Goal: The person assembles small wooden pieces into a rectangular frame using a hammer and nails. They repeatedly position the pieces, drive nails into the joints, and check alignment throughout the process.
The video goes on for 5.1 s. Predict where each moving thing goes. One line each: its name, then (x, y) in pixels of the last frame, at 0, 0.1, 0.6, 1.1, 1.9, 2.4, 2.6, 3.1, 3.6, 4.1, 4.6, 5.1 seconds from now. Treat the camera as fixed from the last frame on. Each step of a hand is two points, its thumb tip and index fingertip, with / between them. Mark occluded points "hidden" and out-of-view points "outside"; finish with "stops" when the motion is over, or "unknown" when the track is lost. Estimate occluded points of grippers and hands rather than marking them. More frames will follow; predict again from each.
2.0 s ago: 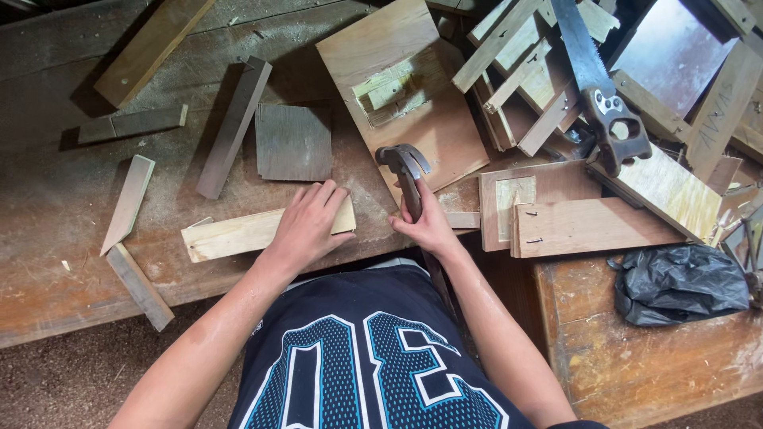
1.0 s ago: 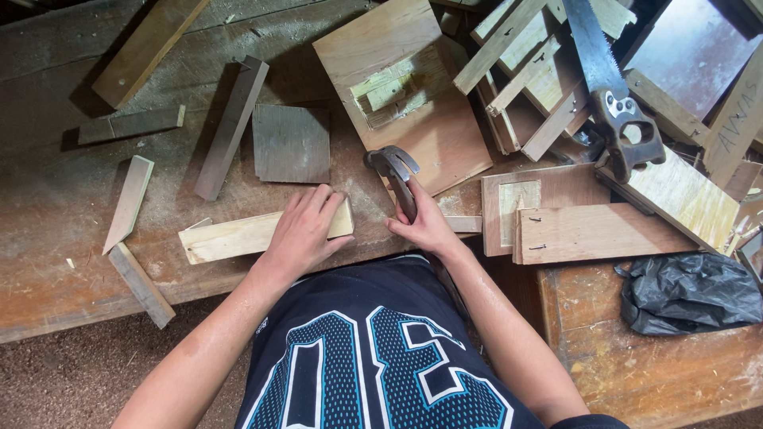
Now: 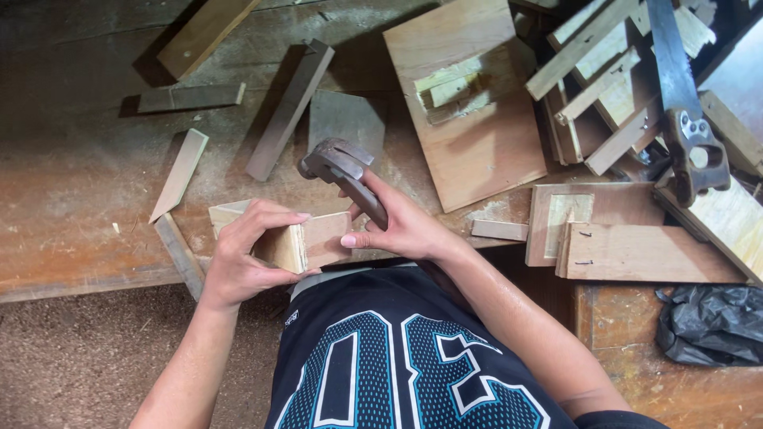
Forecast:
claw hammer with wooden handle: (384, 222) (372, 223) (358, 208) (345, 212) (345, 210) (404, 190) (438, 180) (444, 201) (439, 202) (439, 203) (446, 209) (448, 206)
long pale wooden strip with end block: (265, 238) (259, 238) (241, 230) (234, 226) (238, 221) (244, 217) (246, 214) (275, 218) (292, 207) (289, 200) (294, 161) (289, 153)
small square reddish plywood piece: (327, 238) (326, 239) (318, 220) (312, 223) (317, 216) (315, 216) (319, 215) (362, 209) (380, 194) (377, 191) (395, 165) (384, 160)
left hand: (316, 275)/(302, 216) (314, 275)/(300, 215) (305, 267)/(280, 204) (308, 260)/(289, 197) (316, 249)/(300, 189) (309, 245)/(297, 186) (311, 242)/(300, 185) (350, 235)/(346, 186) (369, 214)/(363, 168) (368, 211)/(367, 165) (394, 144)/(392, 115) (388, 141)/(395, 125)
right hand: (346, 245)/(345, 176) (338, 242)/(336, 177) (336, 222)/(346, 174) (329, 224)/(342, 173) (330, 218)/(344, 173) (377, 175)/(398, 133) (425, 176)/(436, 144) (415, 188)/(423, 165) (396, 194)/(404, 168) (397, 195)/(414, 156) (445, 207)/(472, 189) (440, 219)/(452, 210)

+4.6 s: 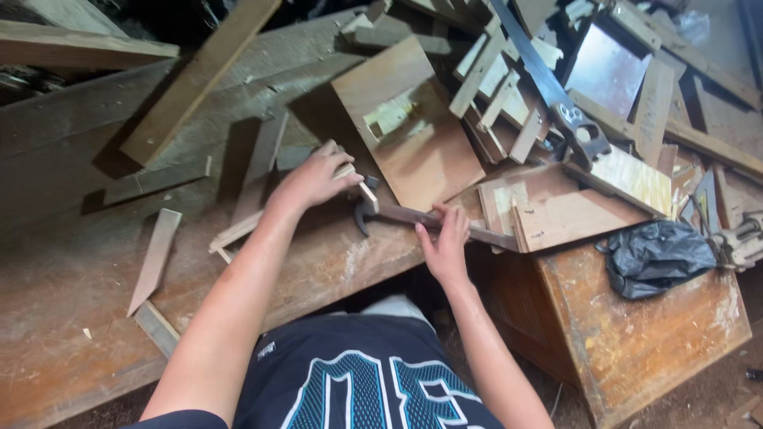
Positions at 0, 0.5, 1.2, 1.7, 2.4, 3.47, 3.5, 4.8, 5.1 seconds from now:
small square reddish plywood piece: (368, 197) (356, 194) (336, 189) stops
left hand: (361, 181)/(351, 160) (360, 176)/(362, 163) (506, 187)/(515, 173) (491, 169)/(498, 140) (487, 187)/(497, 166) (486, 173)/(485, 161) (486, 173)/(485, 162) (524, 159)/(516, 154) (526, 157)/(523, 160)
right hand: (417, 225)/(435, 204) (415, 236)/(423, 225) (519, 188)/(527, 160) (514, 172)/(512, 149) (512, 174)/(502, 158) (517, 154)/(511, 148) (512, 153)/(509, 148) (537, 148)/(536, 151) (538, 155)/(537, 159)

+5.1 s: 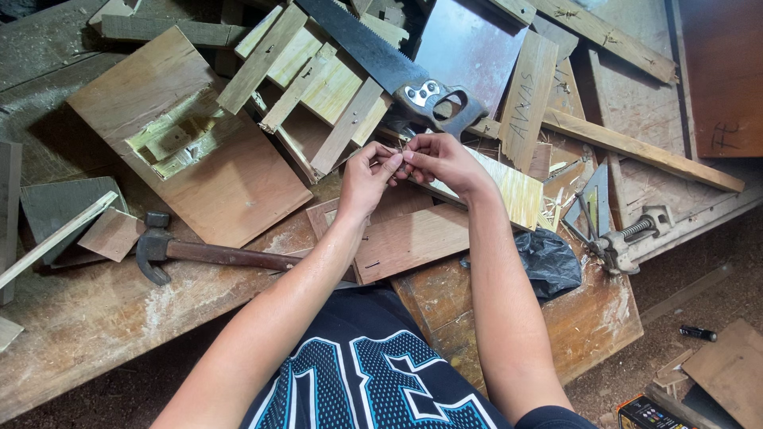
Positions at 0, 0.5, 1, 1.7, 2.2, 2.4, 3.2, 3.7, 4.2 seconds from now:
long pale wooden strip with end block: (48, 244) (48, 244) (48, 244) (48, 244) (48, 244) (48, 244) (48, 244) (58, 255) outside
small square reddish plywood piece: (112, 234) (112, 234) (112, 234) (112, 234) (112, 234) (112, 234) (112, 234) (112, 246) (67, 263)
left hand: (399, 155)/(399, 157) (389, 155)/(389, 156) (392, 158)/(394, 152) (375, 150)/(368, 137) (391, 158)/(394, 153) (364, 184)/(363, 178) (167, 265)/(167, 262) (93, 229)/(83, 199) (8, 284)/outside
right hand: (402, 155)/(404, 158) (391, 160)/(392, 162) (388, 160)/(388, 165) (419, 153)/(413, 158) (394, 170)/(392, 173) (360, 192)/(356, 192) (193, 273)/(184, 250) (147, 232)/(145, 192) (127, 233)/(133, 223)

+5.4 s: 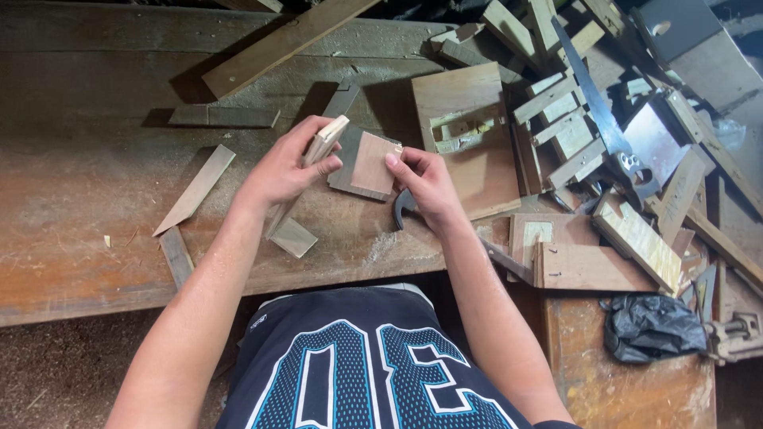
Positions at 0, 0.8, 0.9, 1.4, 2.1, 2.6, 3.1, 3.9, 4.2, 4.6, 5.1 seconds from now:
long pale wooden strip with end block: (304, 173) (322, 187) (323, 187) (339, 195) (338, 196) (336, 201) (305, 188) (299, 203) stops
small square reddish plywood piece: (376, 164) (372, 191) (371, 191) (376, 207) (382, 206) (386, 213) (388, 205) hidden hidden hidden hidden
left hand: (347, 164)/(342, 126) (348, 185)/(377, 156) (347, 189)/(377, 161) (354, 214)/(375, 174) (363, 222)/(380, 176) (365, 228)/(382, 183) (377, 234)/(387, 180) (363, 239)/(374, 198) stops
right hand: (388, 159)/(385, 172) (380, 175)/(364, 179) (379, 178)/(364, 183) (382, 197)/(368, 206) (390, 195)/(375, 202) (393, 199)/(378, 205) (391, 196)/(384, 201) (384, 238)/(389, 193) (383, 235)/(391, 192) (368, 239)/(376, 201) (374, 238)/(376, 202)

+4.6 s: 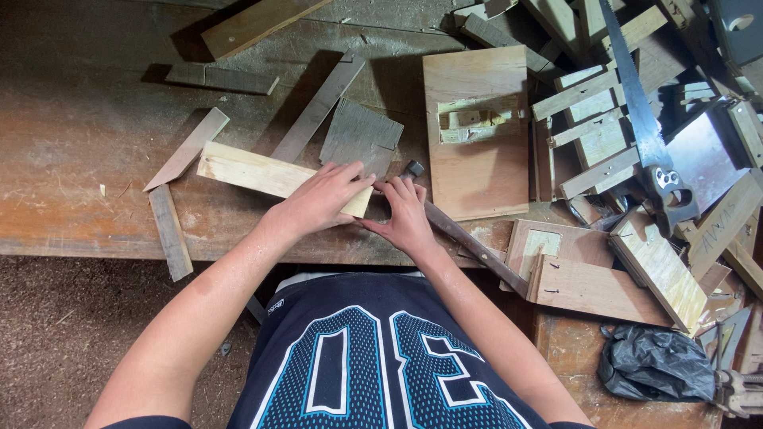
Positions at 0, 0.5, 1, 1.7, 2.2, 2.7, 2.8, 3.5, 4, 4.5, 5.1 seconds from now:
small square reddish plywood piece: hidden hidden hidden hidden hidden (371, 206) (376, 206) (415, 181) (391, 204) (371, 219) (363, 197)
left hand: (351, 226)/(373, 178) (351, 227)/(372, 184) (355, 226)/(370, 184) (348, 234)/(372, 168) (345, 235)/(367, 179) (326, 214)/(342, 175) (325, 211)/(341, 175) (291, 203)/(318, 168) (297, 209)/(323, 179) stops
right hand: (360, 225)/(374, 186) (367, 224)/(374, 186) (363, 223)/(372, 186) (361, 229)/(373, 184) (361, 230)/(370, 179) (364, 227)/(368, 183) (367, 229)/(373, 184) (403, 195)/(424, 160) (379, 225)/(383, 178) (383, 226)/(375, 213) (364, 204)/(352, 193)

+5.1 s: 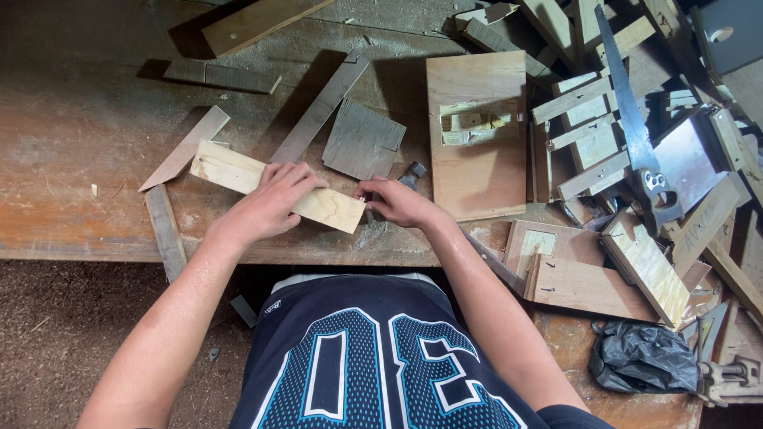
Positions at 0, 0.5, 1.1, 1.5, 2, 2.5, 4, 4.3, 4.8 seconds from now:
long pale wooden strip with end block: (278, 187) (277, 188) (282, 191) (288, 191) (299, 190) (298, 190) (320, 147) (316, 146) (306, 151)
small square reddish plywood piece: (364, 200) (363, 200) hidden hidden hidden hidden (414, 181) (409, 177) (401, 177)
left hand: (297, 217)/(326, 185) (300, 224)/(333, 180) (220, 164)/(200, 128) (218, 203)/(219, 140) (218, 188)/(231, 146) (220, 193)/(231, 136) (235, 174)/(241, 136) (235, 171)/(241, 137) (219, 174)/(226, 138)
right hand: (364, 207)/(353, 197) (365, 214)/(351, 197) (370, 236)/(380, 189) (362, 240)/(368, 198) (362, 237)/(379, 197) (363, 236)/(380, 192) (402, 185)/(416, 143) (399, 190)/(405, 140) (396, 185)/(398, 147)

